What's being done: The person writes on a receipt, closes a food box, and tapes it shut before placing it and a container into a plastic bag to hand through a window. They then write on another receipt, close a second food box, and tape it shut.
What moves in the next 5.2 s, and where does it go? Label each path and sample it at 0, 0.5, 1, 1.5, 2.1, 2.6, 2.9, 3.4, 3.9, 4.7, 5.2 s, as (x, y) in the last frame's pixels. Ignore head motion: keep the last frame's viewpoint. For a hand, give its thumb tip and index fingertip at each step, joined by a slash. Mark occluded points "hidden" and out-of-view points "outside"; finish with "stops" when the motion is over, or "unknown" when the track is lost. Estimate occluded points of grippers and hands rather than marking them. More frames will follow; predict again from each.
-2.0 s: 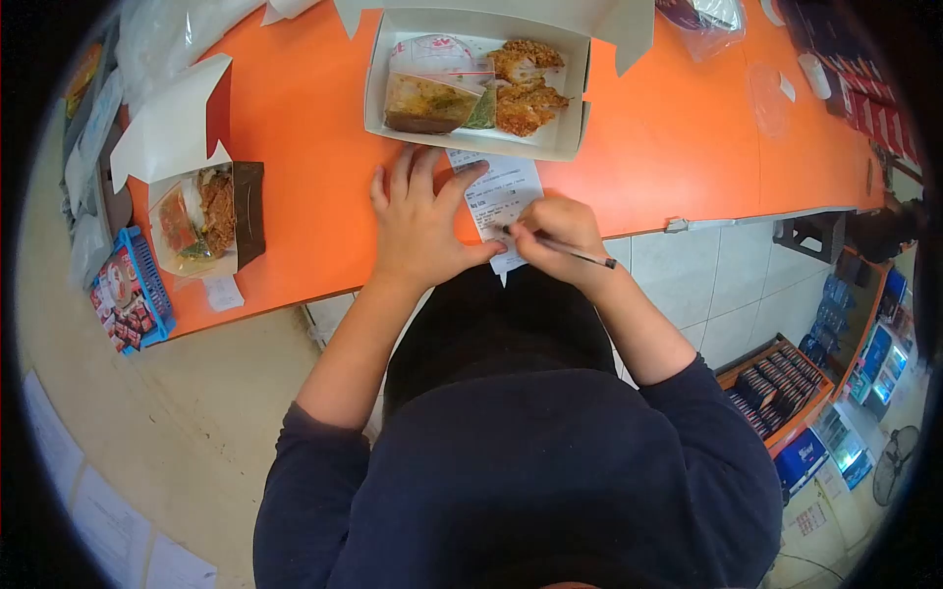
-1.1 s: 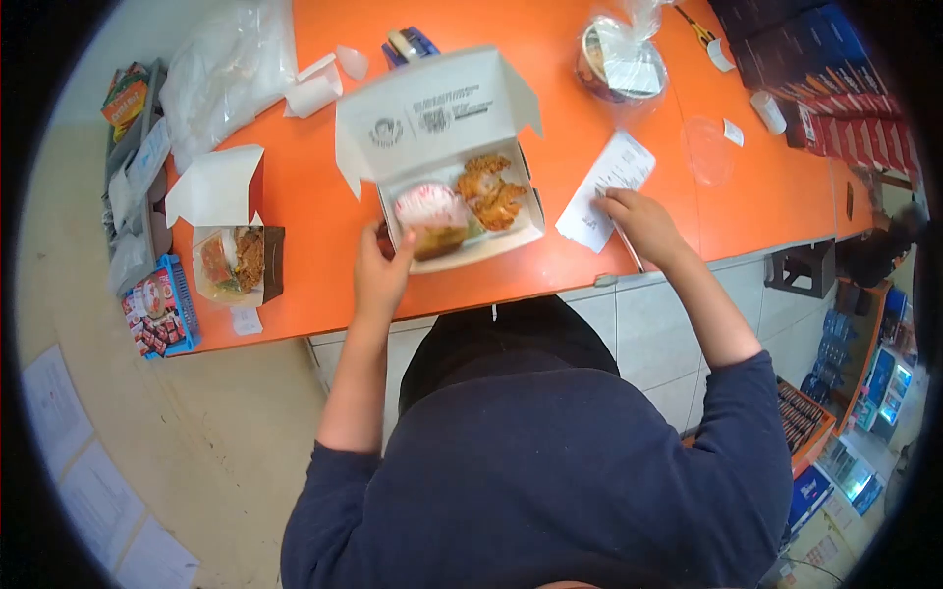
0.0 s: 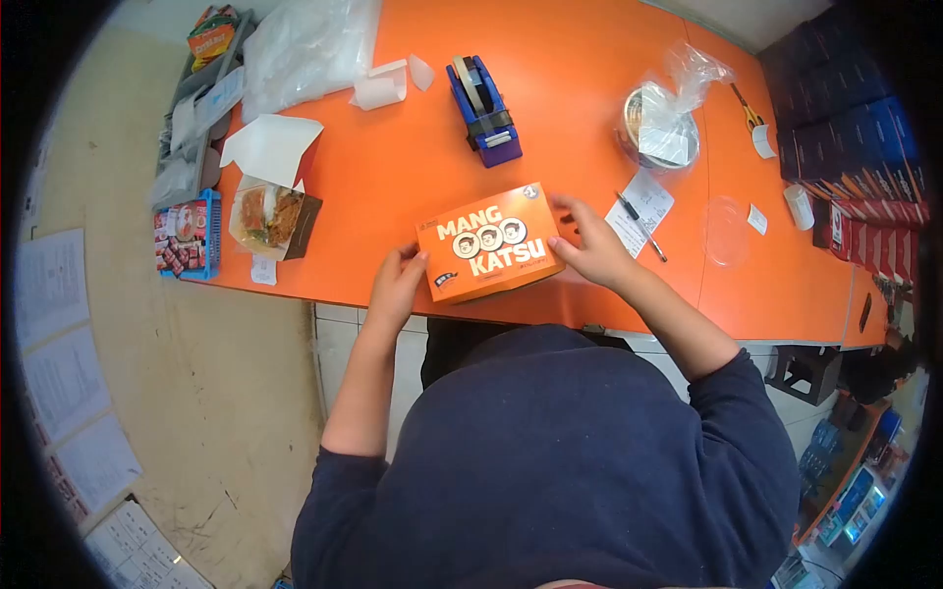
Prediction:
orange Mang Katsu food box: (489, 243) (491, 238) (487, 238) (491, 236) (499, 245) (494, 234) (503, 239) (503, 239) (490, 211) (480, 223) (480, 223)
clear plastic bag: hidden hidden hidden hidden hidden hidden hidden hidden hidden (261, 51) (292, 45)
left hand: (425, 261)/(410, 244) (468, 298)/(492, 276) (423, 240)/(405, 226) (391, 257)/(397, 247) (427, 259)/(423, 247) (477, 284)/(490, 245) (484, 175)/(473, 141) (512, 163)/(491, 114) (502, 260)/(509, 208) (292, 267)/(297, 250) (240, 247)/(246, 233)
right hand: (553, 242)/(556, 198) (541, 263)/(512, 247) (538, 269)/(511, 242) (578, 209)/(564, 189) (563, 221)/(559, 214) (543, 274)/(511, 246) (518, 133)/(519, 119) (521, 140)/(529, 143) (515, 239)/(524, 252) (268, 60)/(270, 52) (280, 31)/(286, 27)

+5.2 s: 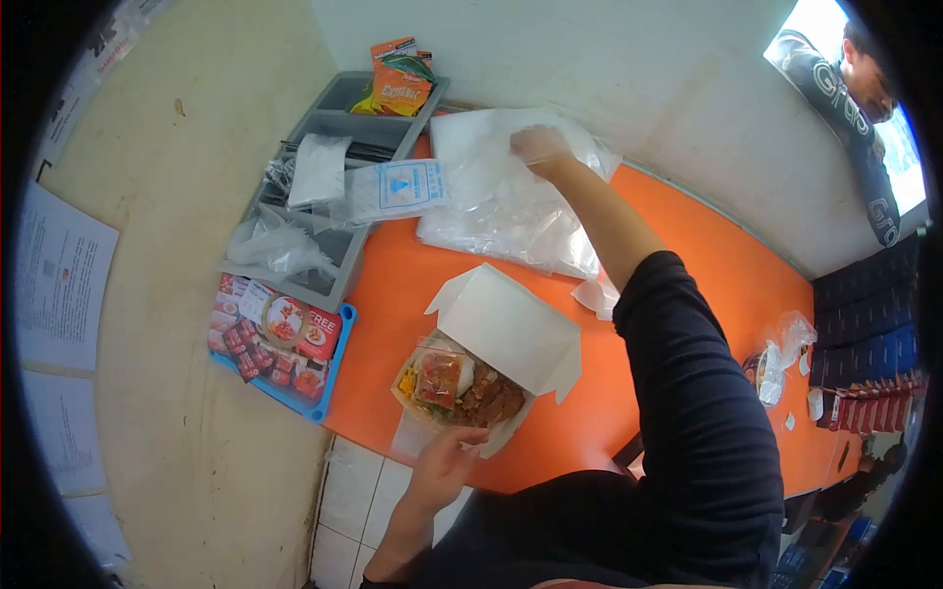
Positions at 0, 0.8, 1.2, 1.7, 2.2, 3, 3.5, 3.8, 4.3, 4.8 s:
orange Mang Katsu food box: (634, 456) (634, 456) (634, 456) (634, 456) (634, 456) (634, 456) (634, 456) (654, 434) (612, 553) (599, 546)
clear plastic bag: (519, 180) (692, 559) outside (724, 552) (702, 568) outside (566, 575) (580, 579) (614, 588) outside
left hand: (474, 449)/(482, 432) outside/(726, 544) unknown
right hand: (514, 153)/(518, 149) (745, 500)/(703, 460) (758, 551)/(749, 547) (741, 540)/(730, 531) (718, 548)/(717, 544) (661, 567)/(657, 561) (666, 527)/(663, 522) (689, 433)/(688, 418) (674, 551)/(651, 547) (695, 583)/(679, 557)

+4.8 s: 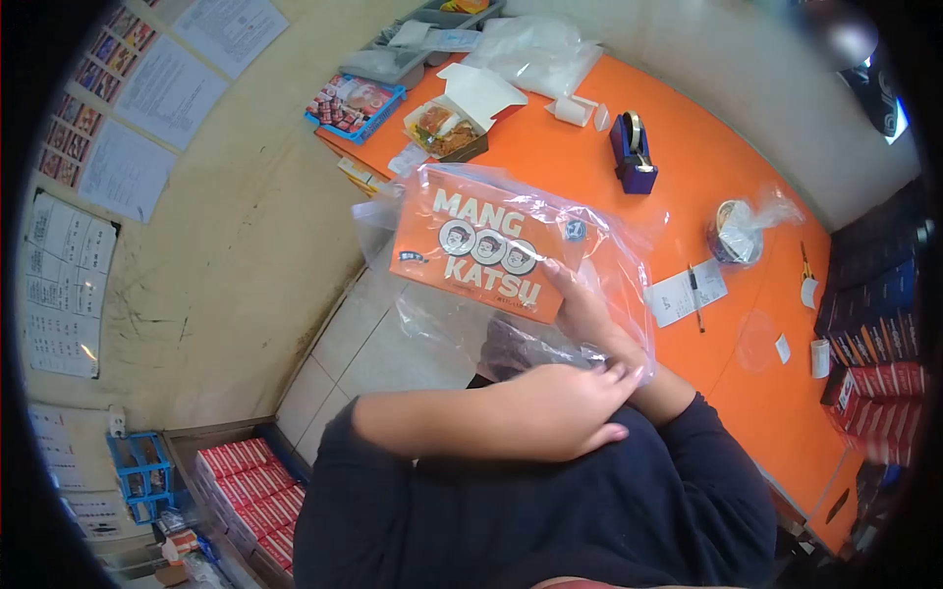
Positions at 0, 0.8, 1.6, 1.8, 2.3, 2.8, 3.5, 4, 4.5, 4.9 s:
orange Mang Katsu food box: (486, 247) (568, 259) (571, 219) (581, 201) (576, 191) stops
long white receipt: (685, 293) (685, 293) (685, 293) (685, 293) (685, 293) (685, 293) (685, 293) (685, 293) (692, 269) (575, 171)
clear plastic bag: (508, 272) (562, 249) (593, 161) (595, 107) (491, 81) (457, 96) (545, 131) (576, 168) (592, 171) (556, 122)
clear disposable plastic glove: hidden hidden hidden hidden hidden (343, 19) (541, 212) hidden hidden hidden
left hand: (621, 423)/(636, 385) (559, 234)/(570, 238) (505, 71)/(523, 77) (496, 23)/(510, 27) (452, 99)/(466, 99) (434, 112)/(445, 111) (504, 120)/(509, 90) (516, 157)/(516, 121) (516, 119)/(519, 88) (512, 117)/(520, 82)
right hand: (549, 265)/(543, 236) (597, 236)/(581, 232) (677, 238)/(669, 217) (718, 143)/(703, 123) (400, 17)/(407, 15) (363, 5)/(362, 5) (575, 212)/(575, 203) (560, 210)/(544, 198) (683, 267)/(696, 260) (543, 182)/(547, 175)

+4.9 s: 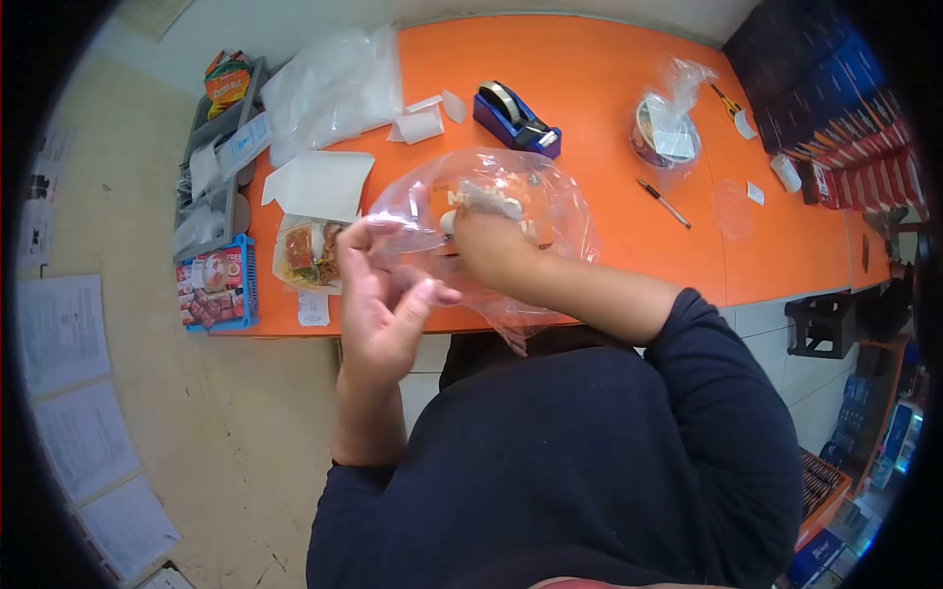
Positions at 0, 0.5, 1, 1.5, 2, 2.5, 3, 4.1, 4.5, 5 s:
orange Mang Katsu food box: (498, 214) (498, 214) (504, 216) (524, 237) (524, 248) (569, 310) (565, 318) (537, 247) (470, 257) (260, 338)
long white receipt: (486, 206) (493, 210) (507, 212) (522, 239) (522, 255) hidden hidden (526, 239) (467, 247) (267, 331)
clear plastic bag: (479, 243) (508, 251) (520, 205) (532, 224) (513, 213) (543, 346) (591, 305) (557, 263) (473, 272) (275, 355)
left hand: (423, 283)/(387, 218) (396, 312)/(347, 230) (486, 209)/(484, 183) (490, 224)/(494, 221) (473, 229)/(491, 234) (602, 325)/(615, 304) (616, 324)/(629, 310) (545, 244)/(544, 236) (496, 239)/(482, 238) (247, 356)/(241, 340)
right hand: (469, 251)/(465, 238) (496, 239)/(483, 223) (576, 228)/(590, 219) (568, 239)/(561, 177) (579, 191)/(556, 189) (584, 326)/(544, 309) (618, 257)/(581, 217) (551, 191)/(553, 189) (560, 234)/(563, 217) (312, 339)/(309, 305)

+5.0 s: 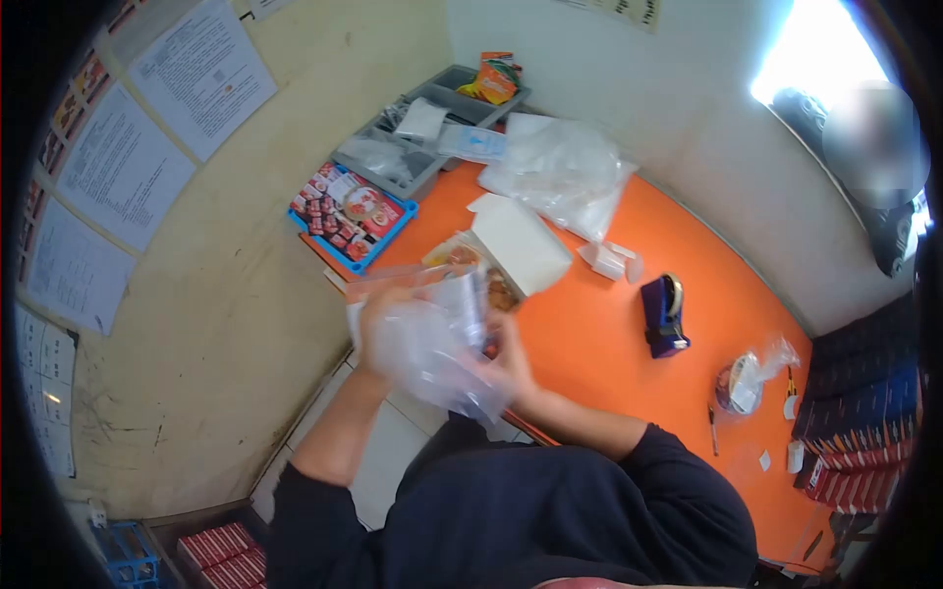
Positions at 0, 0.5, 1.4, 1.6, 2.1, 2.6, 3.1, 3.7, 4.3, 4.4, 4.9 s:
orange Mang Katsu food box: (420, 312) (289, 330) (330, 326) (360, 337) (600, 445) (627, 458) (668, 465) (658, 460) stops
long white receipt: (427, 312) (291, 330) (342, 331) (380, 344) (507, 406) (605, 444) (642, 458) (651, 461) (650, 466) (661, 467) (657, 458)
clear plastic bag: (430, 339) (258, 353) (300, 339) (333, 351) (604, 452) (645, 468) (663, 481) (670, 441) (678, 471) (665, 481) (674, 459)
left hand: (423, 323)/(427, 306) (241, 334)/(256, 350) (295, 325)/(300, 337) (341, 338)/(342, 345) (615, 446)/(610, 441) (644, 462)/(645, 457) (663, 473)/(666, 465) (668, 459)/(669, 453) (659, 478)/(671, 466) (661, 477)/(672, 466) (658, 461)/(662, 455)
right hand: (460, 352)/(479, 326) (409, 180)/(412, 177) (408, 127)/(408, 124) (396, 207)/(393, 211) (641, 446)/(643, 446) (680, 468)/(680, 464) (679, 469)/(688, 450) (677, 478)/(677, 477) (674, 484)/(671, 478) (678, 489)/(673, 488) (664, 468)/(673, 459)

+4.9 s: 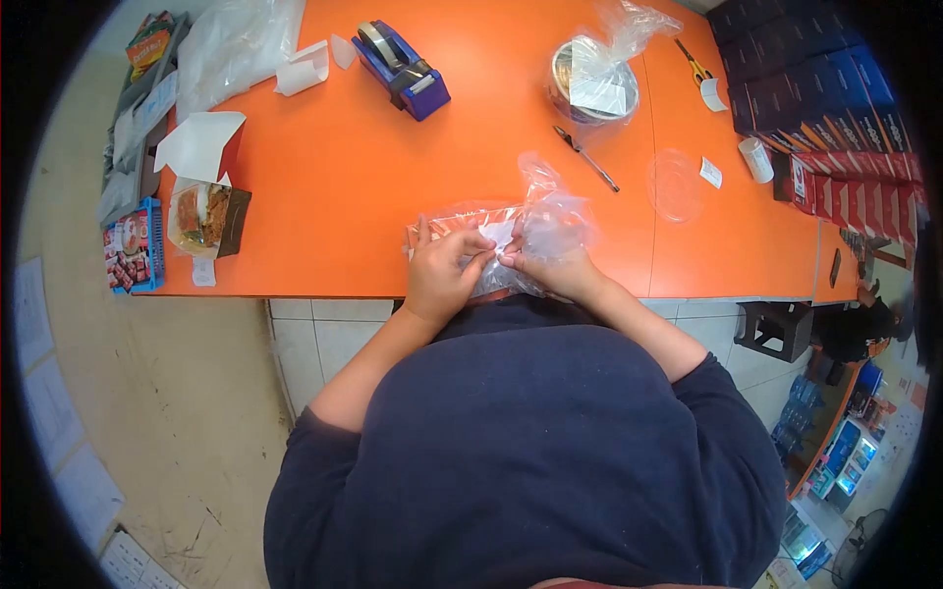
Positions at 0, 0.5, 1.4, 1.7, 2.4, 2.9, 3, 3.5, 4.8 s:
orange Mang Katsu food box: (474, 250) (471, 251) (462, 258) (482, 257) outside outside outside hidden hidden
long white receipt: (492, 247) (489, 246) (459, 264) (481, 259) outside outside outside hidden hidden
clear plastic bag: (513, 239) (504, 241) (479, 250) (503, 251) outside outside outside hidden hidden
left hand: (487, 255)/(486, 243) (486, 253)/(485, 251) (398, 273)/(382, 250) (425, 278)/(391, 236) outside outside outside unknown
right hand: (505, 259)/(512, 239) (497, 262)/(503, 239) (495, 263)/(499, 250) (541, 255)/(553, 200) (770, 9)/outside outside outside unknown

